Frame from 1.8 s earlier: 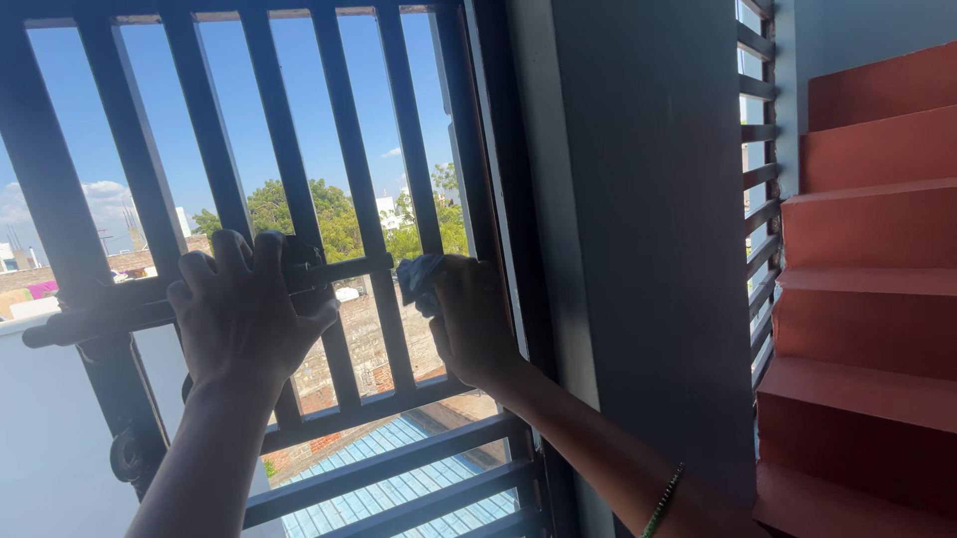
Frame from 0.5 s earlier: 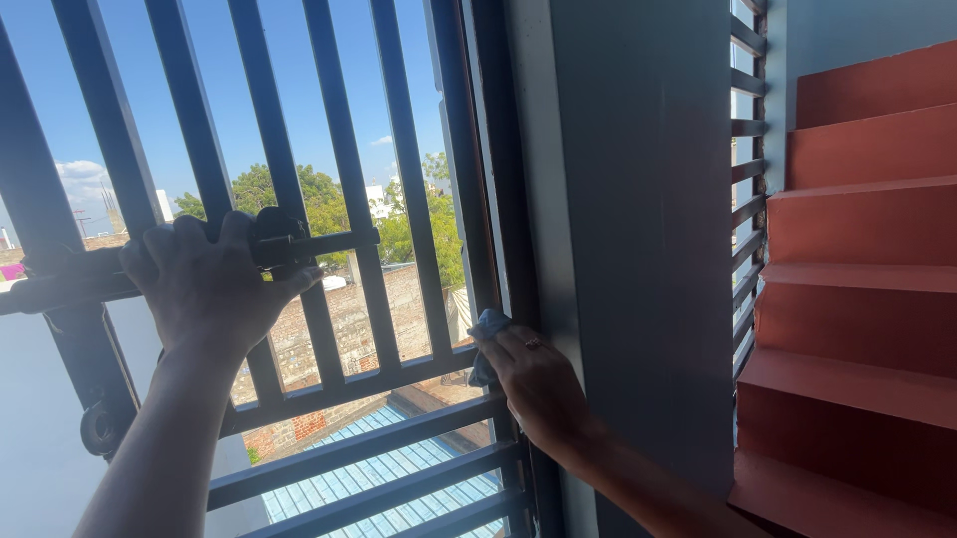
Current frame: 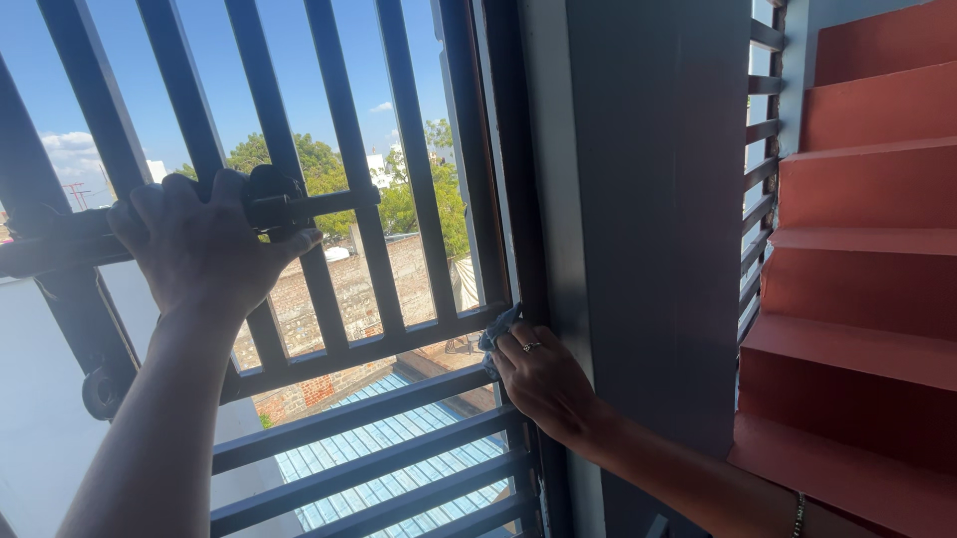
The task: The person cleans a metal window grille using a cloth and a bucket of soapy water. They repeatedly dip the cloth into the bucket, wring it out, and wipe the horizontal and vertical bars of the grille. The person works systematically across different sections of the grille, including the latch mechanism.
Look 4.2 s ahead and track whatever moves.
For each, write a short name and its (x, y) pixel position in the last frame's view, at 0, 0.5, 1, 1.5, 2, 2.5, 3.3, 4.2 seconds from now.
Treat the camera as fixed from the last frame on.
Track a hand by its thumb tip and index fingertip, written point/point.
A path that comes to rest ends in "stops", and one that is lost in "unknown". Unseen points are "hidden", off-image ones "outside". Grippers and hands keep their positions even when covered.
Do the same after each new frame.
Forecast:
blue cleaning cloth: (499, 332) (505, 328) (514, 334) (496, 348) (490, 345) (495, 297) (495, 365) (441, 427)
left hand: (311, 240)/(234, 191) (310, 238)/(233, 193) (306, 238)/(226, 184) (430, 328)/(394, 315) (427, 371)/(412, 318) (430, 375)/(412, 322) (443, 389)/(411, 322) (447, 383)/(414, 318)
right hand: (509, 364)/(505, 347) (508, 367)/(505, 352) (497, 369)/(495, 354) (494, 374)/(494, 365) (513, 375)/(511, 359) (507, 313)/(502, 289) (510, 387)/(504, 371) (448, 446)/(445, 438)

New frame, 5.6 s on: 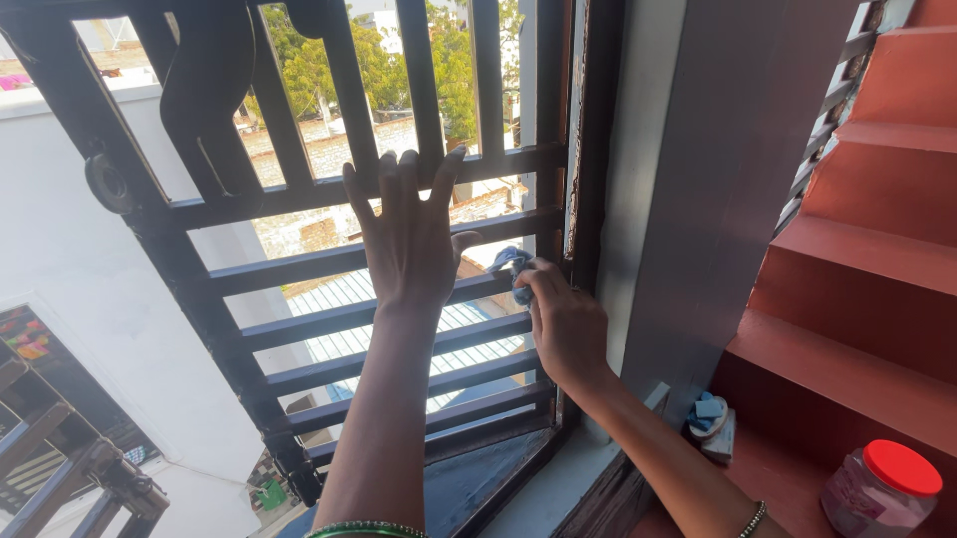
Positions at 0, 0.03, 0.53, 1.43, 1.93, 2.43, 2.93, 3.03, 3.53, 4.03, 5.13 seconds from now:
blue cleaning cloth: (514, 271) (520, 270) (542, 308) (484, 312) (548, 348) (529, 360) (488, 403) (455, 409) (451, 416) (527, 423) (360, 475)
left hand: (470, 233)/(449, 163) (471, 235)/(448, 169) (477, 307)/(453, 286) (480, 290)/(452, 279) (473, 295)/(456, 284) (473, 296)/(451, 286) (472, 294)/(452, 284) (476, 293)/(455, 284) (471, 294)/(457, 283) (477, 304)/(452, 298) (451, 314)/(453, 298)
right hand: (531, 300)/(523, 287) (539, 299)/(532, 286) (544, 336)/(540, 320) (497, 344)/(487, 333) (547, 366)/(543, 350) (538, 371)/(527, 356) (497, 413)/(486, 398) (465, 421)/(458, 405) (462, 426)/(454, 417) (554, 434)/(546, 425) (433, 355)/(440, 343)

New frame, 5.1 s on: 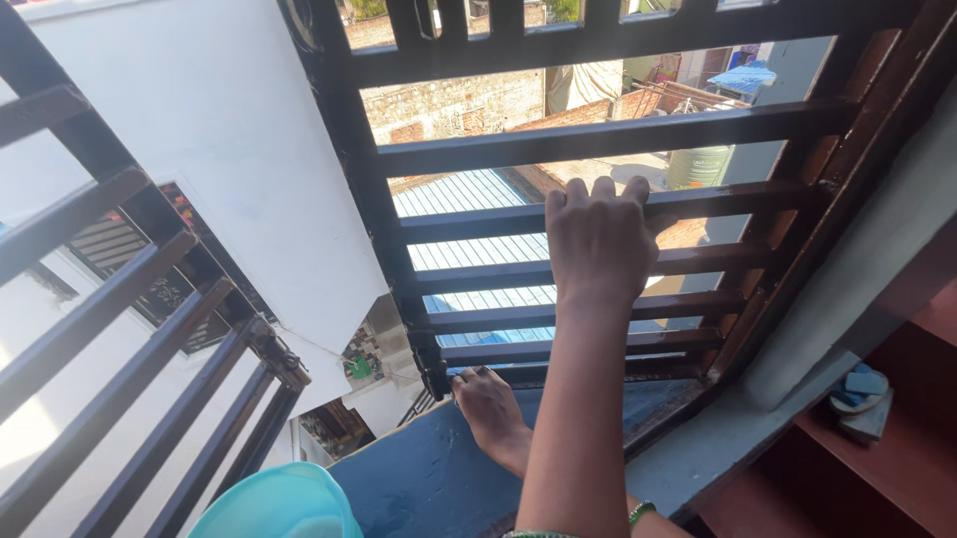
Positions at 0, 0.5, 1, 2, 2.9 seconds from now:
blue cleaning cloth: (473, 374) (651, 364) (664, 361) (854, 221) outside
left hand: (627, 211)/(631, 191) (655, 207)/(630, 193) (655, 200)/(631, 193) (704, 188)/(660, 171) outside
right hand: (558, 263)/(568, 251) (678, 381)/(673, 365) (685, 377)/(679, 363) (888, 240)/(880, 214) outside

